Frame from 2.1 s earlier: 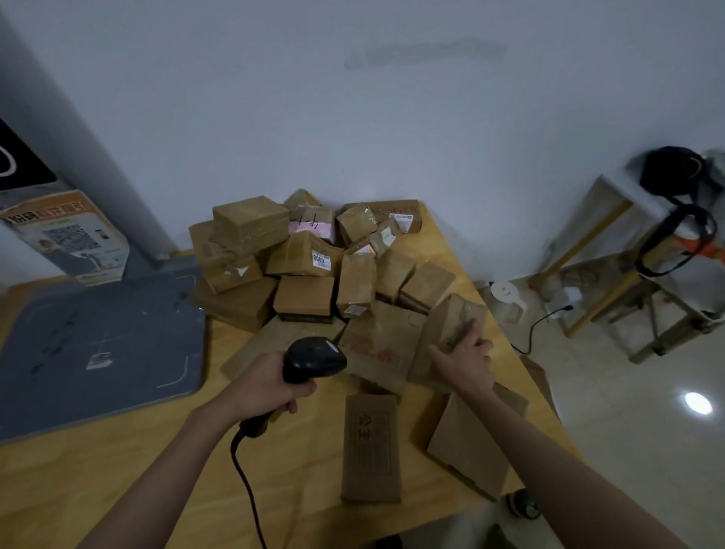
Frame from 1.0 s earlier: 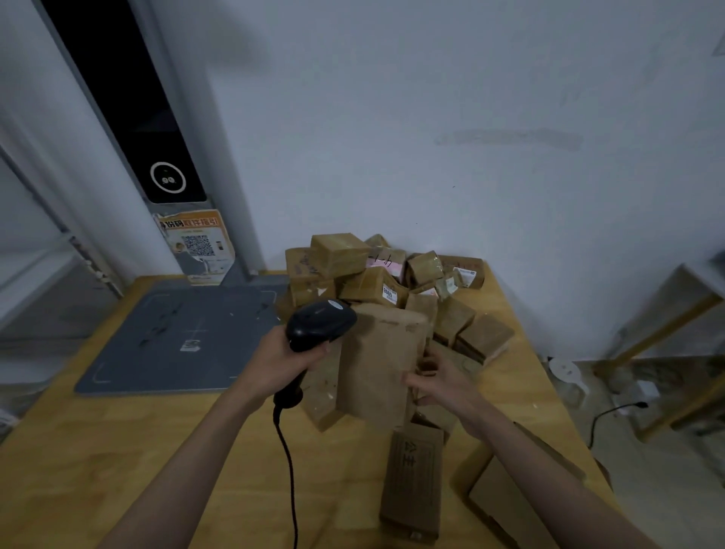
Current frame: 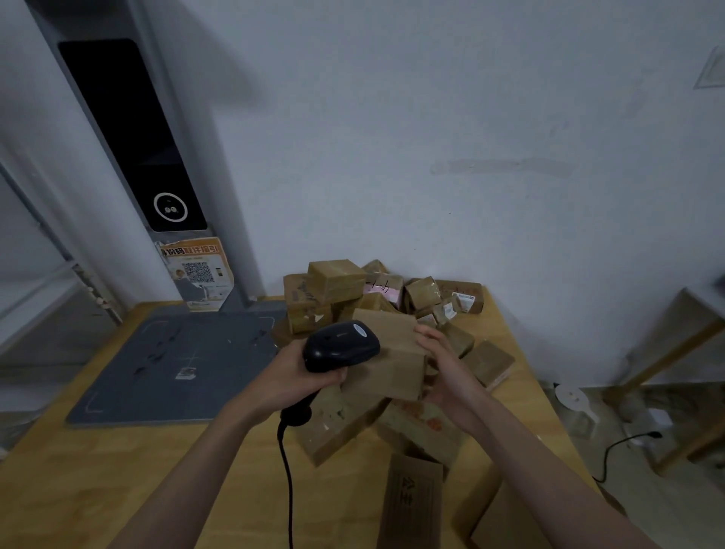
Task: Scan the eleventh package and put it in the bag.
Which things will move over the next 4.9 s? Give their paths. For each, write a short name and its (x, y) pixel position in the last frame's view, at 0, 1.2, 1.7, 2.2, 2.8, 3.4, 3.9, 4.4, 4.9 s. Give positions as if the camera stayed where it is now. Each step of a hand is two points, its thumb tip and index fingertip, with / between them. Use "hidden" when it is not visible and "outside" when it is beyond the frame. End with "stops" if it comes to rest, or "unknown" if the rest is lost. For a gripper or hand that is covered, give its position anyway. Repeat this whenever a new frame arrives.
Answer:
black handheld barcode scanner: (339, 346) (333, 322) (322, 317) (345, 335) (343, 350) (345, 358) (347, 354) (401, 379) outside
large cardboard box with white 122 label: (387, 357) (399, 356) (429, 351) (433, 354) (436, 355) (438, 356) (440, 355) (504, 405) outside
left hand: (348, 372)/(351, 344) (337, 348)/(341, 321) (323, 343)/(330, 317) (346, 363)/(346, 350) (336, 377)/(342, 362) (331, 384)/(336, 373) (335, 379)/(335, 371) (388, 407)/(390, 395) outside
right hand: (418, 336)/(413, 326) (423, 393)/(424, 338) (419, 396)/(437, 355) (433, 411)/(421, 394) (431, 406)/(420, 382) (436, 408)/(424, 382) (436, 409)/(425, 380) (489, 468)/(486, 436) outside

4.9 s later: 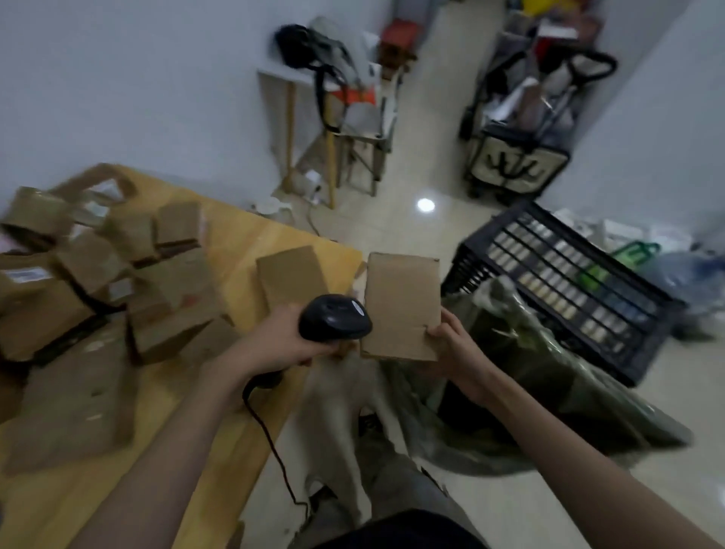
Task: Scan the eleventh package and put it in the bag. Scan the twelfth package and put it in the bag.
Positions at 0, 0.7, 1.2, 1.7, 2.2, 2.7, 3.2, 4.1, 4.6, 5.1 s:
black handheld barcode scanner: (333, 319) (452, 361) (433, 368) (388, 349) (206, 371) outside outside outside outside outside
large cardboard box with white 122 label: (401, 307) (504, 399) (464, 373) hidden hidden hidden hidden hidden hidden hidden
small tape-wrapped box with white label: (96, 266) (96, 266) (96, 266) (96, 266) (96, 266) (96, 266) (108, 261) (120, 254) (38, 369) (9, 415)
left hand: (337, 346)/(333, 333) (451, 383)/(444, 378) (433, 387)/(433, 382) (396, 369)/(388, 362) (229, 391)/(220, 393) (10, 444)/outside outside outside outside outside
right hand: (420, 329)/(424, 312) (504, 411)/(519, 386) (454, 387)/(466, 359) (433, 356)/(428, 350) (298, 328)/(294, 326) (144, 333)/(143, 331) (87, 289)/(71, 268) (80, 280)/(94, 233) (6, 410)/outside outside

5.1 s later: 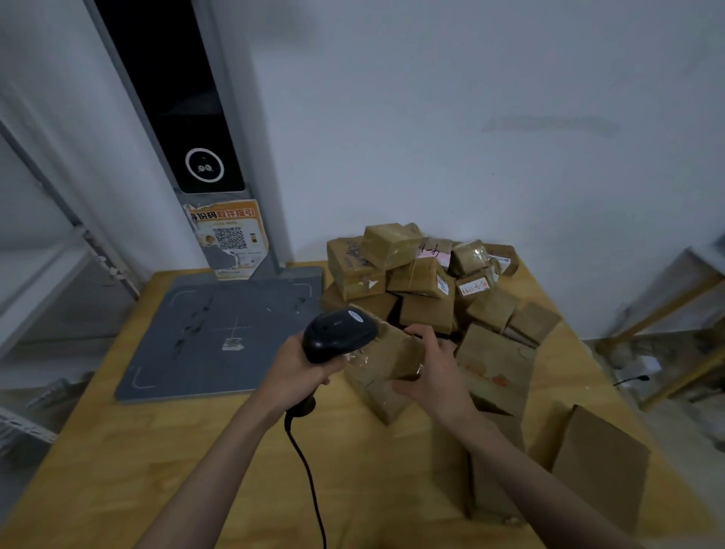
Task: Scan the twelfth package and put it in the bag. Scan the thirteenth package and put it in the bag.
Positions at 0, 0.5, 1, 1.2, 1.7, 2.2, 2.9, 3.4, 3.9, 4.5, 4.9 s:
black handheld barcode scanner: (338, 335) (331, 329) (328, 322) (337, 317) (365, 312) (357, 313) (380, 321) (552, 440) outside outside outside
small tape-wrapped box with white label: (385, 350) (395, 331) (386, 323) (391, 323) (405, 314) (406, 317) (428, 328) (623, 474) outside outside outside
left hand: (346, 358)/(346, 349) (343, 353)/(344, 357) (335, 350)/(336, 355) (341, 346)/(347, 318) (357, 340)/(366, 314) (346, 340)/(351, 308) (370, 354)/(378, 322) (536, 469)/(554, 442) outside outside outside
right hand: (387, 384)/(404, 328) (408, 345)/(436, 307) (408, 345)/(428, 300) (413, 354)/(432, 290) (424, 344)/(435, 285) (428, 344)/(438, 287) (450, 357)/(462, 298) (610, 509)/(676, 468) outside outside outside

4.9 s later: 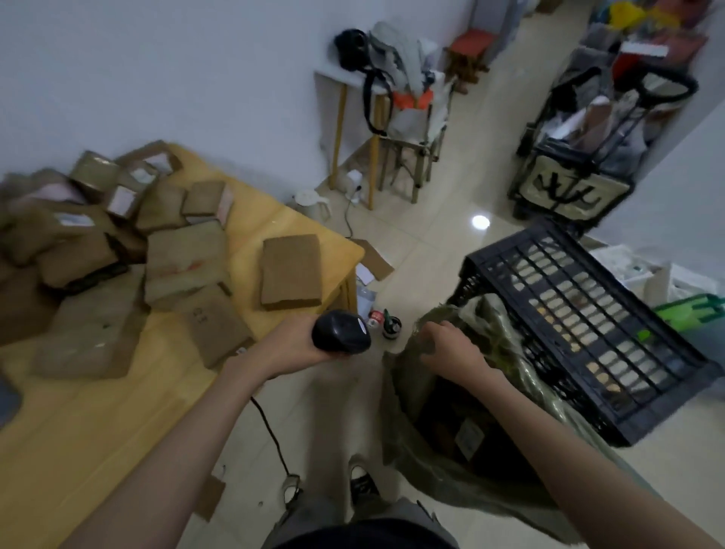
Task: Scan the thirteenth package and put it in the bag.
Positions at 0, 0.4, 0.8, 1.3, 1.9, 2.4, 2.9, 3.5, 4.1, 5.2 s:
black handheld barcode scanner: (340, 333) (191, 348) (82, 403) (23, 458) outside outside outside outside (46, 317) (399, 382)
long cardboard box with printed characters: (214, 324) (214, 324) (206, 323) (151, 400) (150, 380) (43, 340) outside outside (183, 299) (463, 408)
left hand: (342, 357)/(341, 343) (204, 368)/(192, 359) (94, 424)/(86, 424) (41, 475)/(27, 469) outside outside outside outside (61, 343)/(45, 350) (394, 404)/(391, 396)
right hand: (422, 355)/(418, 337) (275, 336)/(274, 312) (182, 360)/(215, 312) (141, 418)/(159, 376) (133, 408)/(141, 350) (46, 365)/(59, 319) outside/(4, 298) outside (172, 338)/(203, 295) (469, 405)/(488, 395)

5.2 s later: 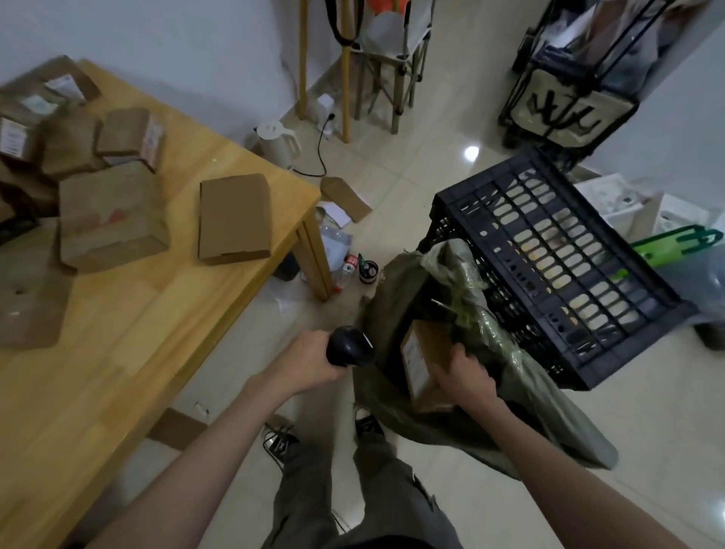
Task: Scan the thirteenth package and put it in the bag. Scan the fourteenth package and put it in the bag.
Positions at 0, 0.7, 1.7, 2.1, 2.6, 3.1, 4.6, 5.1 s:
black handheld barcode scanner: (349, 346) (130, 315) outside outside outside outside outside outside
small cardboard box with black tape: (11, 217) (11, 217) (11, 217) (3, 221) (8, 241) outside outside outside
left hand: (343, 369)/(339, 363) (136, 344)/(125, 345) outside outside outside outside outside outside
right hand: (432, 363)/(454, 352) (253, 293)/(262, 279) outside outside outside outside outside outside

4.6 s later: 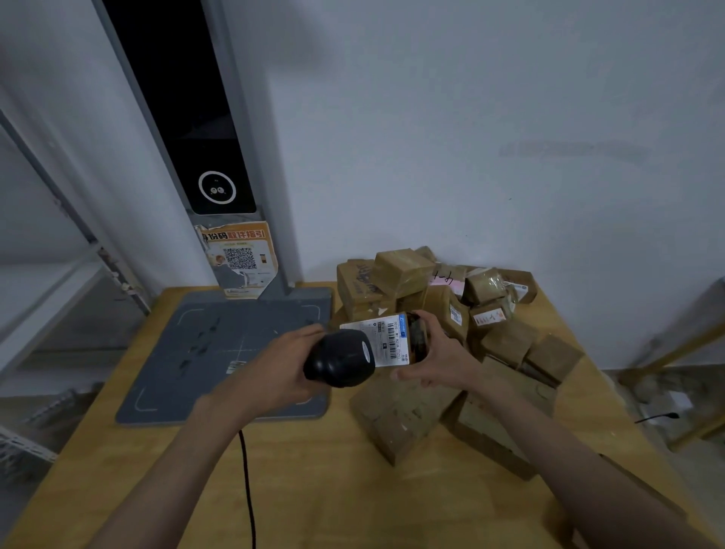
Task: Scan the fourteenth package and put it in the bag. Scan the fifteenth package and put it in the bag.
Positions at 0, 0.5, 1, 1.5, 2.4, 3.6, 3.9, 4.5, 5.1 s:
black handheld barcode scanner: (339, 358) (331, 359) (353, 378) outside outside outside (563, 488) (371, 353) (411, 303)
small cardboard box with black tape: (385, 341) (383, 342) (410, 374) outside outside hidden hidden hidden hidden
left hand: (330, 387)/(338, 357) (327, 388)/(330, 360) (344, 410)/(358, 378) outside outside outside (550, 523)/(538, 522) (367, 378)/(359, 376) (410, 319)/(410, 311)
right hand: (395, 375)/(410, 310) (394, 378)/(408, 311) (401, 412)/(435, 343) outside outside outside (634, 540)/(633, 498) (428, 377)/(430, 355) (456, 324)/(456, 311)

